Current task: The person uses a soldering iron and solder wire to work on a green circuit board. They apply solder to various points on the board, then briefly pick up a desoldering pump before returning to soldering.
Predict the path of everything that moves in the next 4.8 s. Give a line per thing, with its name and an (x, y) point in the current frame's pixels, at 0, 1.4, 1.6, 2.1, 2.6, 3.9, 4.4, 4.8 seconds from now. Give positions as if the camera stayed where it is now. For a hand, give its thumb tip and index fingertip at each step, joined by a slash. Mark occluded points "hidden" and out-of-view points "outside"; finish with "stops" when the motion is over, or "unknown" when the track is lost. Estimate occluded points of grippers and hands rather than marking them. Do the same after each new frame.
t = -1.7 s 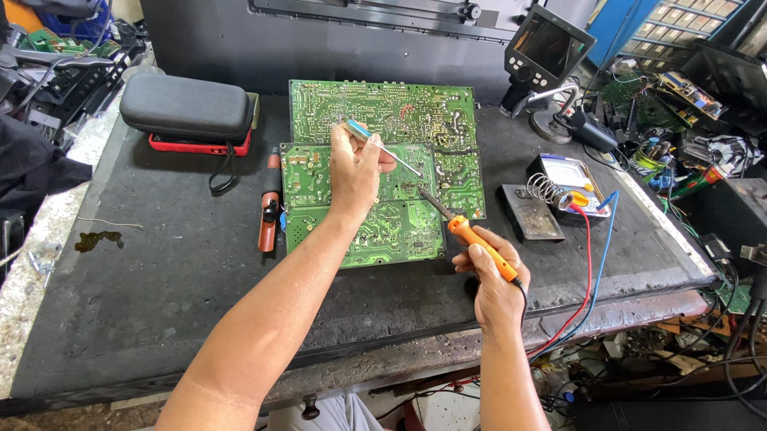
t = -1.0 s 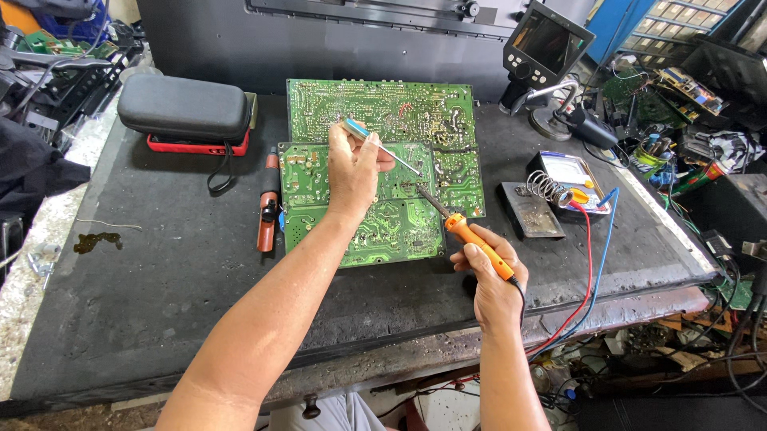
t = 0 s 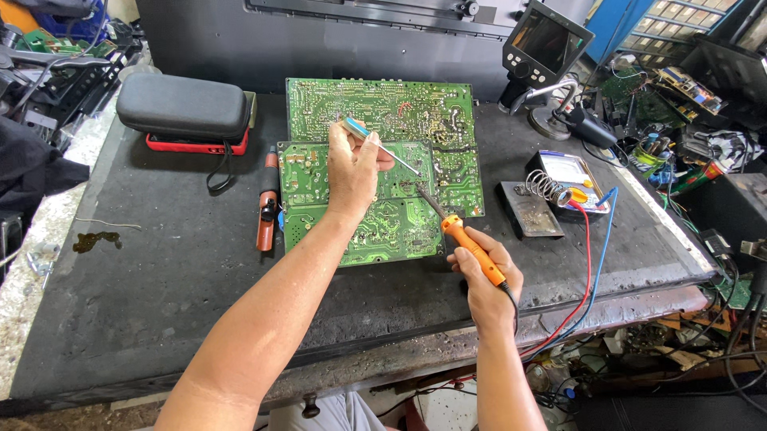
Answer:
orange-handled soldering iron: (464, 239) (471, 236) (471, 236) (476, 237) (471, 236) (470, 237) (522, 253) (557, 279)
right hand: (458, 248)/(469, 228) (471, 243)/(476, 227) (471, 243)/(477, 226) (475, 244)/(481, 228) (469, 245)/(476, 227) (464, 249)/(475, 228) (525, 264)/(529, 247) (542, 290)/(561, 274)

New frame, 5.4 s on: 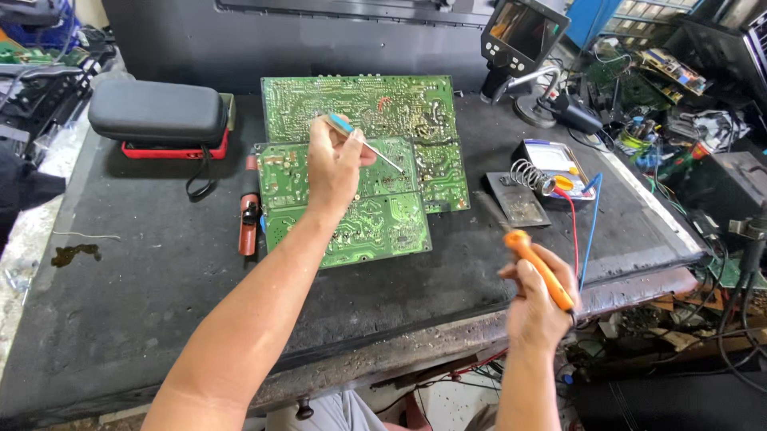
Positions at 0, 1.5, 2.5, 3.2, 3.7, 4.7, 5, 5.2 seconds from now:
orange-handled soldering iron: (527, 254) (466, 225) (468, 226) (464, 229) (461, 229) (480, 254) (471, 277) (465, 274)
metal tweezers with blue grip: (367, 144) (370, 147) (369, 147) (367, 148) (367, 145) (376, 156) (391, 169) (393, 171)
left hand: (355, 132)/(348, 120) (360, 135)/(350, 123) (357, 137)/(339, 113) (352, 135)/(338, 104) (354, 134)/(338, 101) (364, 143)/(356, 108) (389, 158)/(383, 125) (390, 160)/(385, 127)
right hand: (521, 262)/(537, 249) (464, 226)/(468, 214) (465, 229)/(469, 212) (468, 234)/(469, 217) (457, 235)/(465, 217) (484, 254)/(491, 241) (477, 280)/(478, 270) (469, 277)/(472, 267)

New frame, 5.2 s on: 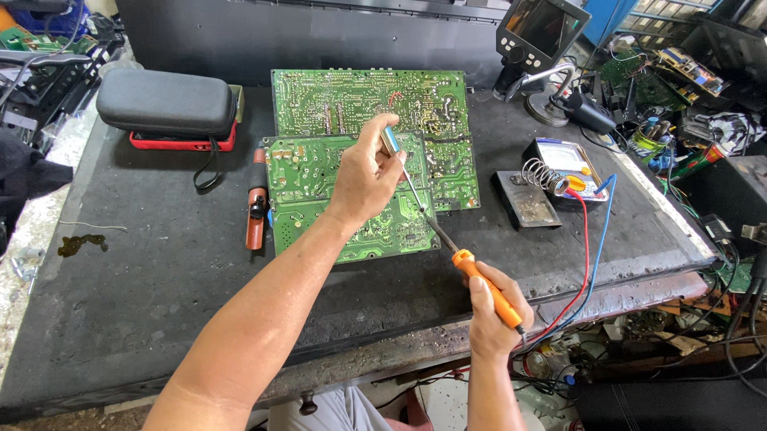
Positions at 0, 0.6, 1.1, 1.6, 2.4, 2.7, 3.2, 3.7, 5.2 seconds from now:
left hand: (401, 156)/(397, 123) (394, 150)/(388, 116) (401, 155)/(396, 122) (404, 156)/(399, 120) (400, 153)/(396, 118) (400, 154)/(394, 118) (389, 155)/(385, 118) (386, 153)/(380, 116) (387, 148)/(378, 113)
right hand: (478, 277)/(481, 268) (460, 283)/(473, 268) (454, 283)/(467, 268) (453, 284)/(466, 270) (456, 286)/(471, 274) (465, 278)/(479, 267) (453, 278)/(472, 269) (450, 284)/(463, 269) (466, 273)/(482, 261)

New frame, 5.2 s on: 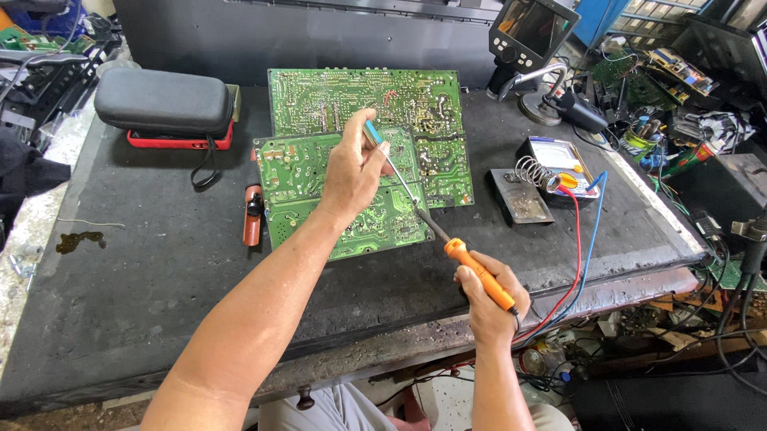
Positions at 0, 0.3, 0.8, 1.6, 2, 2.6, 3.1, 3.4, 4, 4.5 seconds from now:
orange-handled soldering iron: (469, 262) (465, 264) (469, 262) (470, 259) (474, 256) (469, 261) (468, 262) (468, 260) (518, 262) (590, 300)
metal tweezers with blue grip: (391, 162) (391, 161) (391, 161) (391, 162) (393, 162) (389, 151) (220, 140) (179, 170) (404, 210) (456, 204)
left hand: (382, 145)/(373, 111) (381, 146)/(373, 111) (381, 148)/(374, 113) (383, 148)/(376, 112) (386, 153)/(377, 113) (380, 144)/(365, 137) (219, 160)/(187, 166) (163, 182)/(154, 177) (404, 242)/(403, 241) (491, 237)/(472, 208)
right hand: (460, 267)/(475, 256) (455, 267)/(474, 255) (460, 267)/(480, 255) (463, 265)/(480, 251) (463, 262)/(478, 247) (461, 264)/(480, 251) (458, 265)/(474, 250) (457, 266)/(473, 251) (516, 267)/(528, 253) (598, 316)/(601, 291)

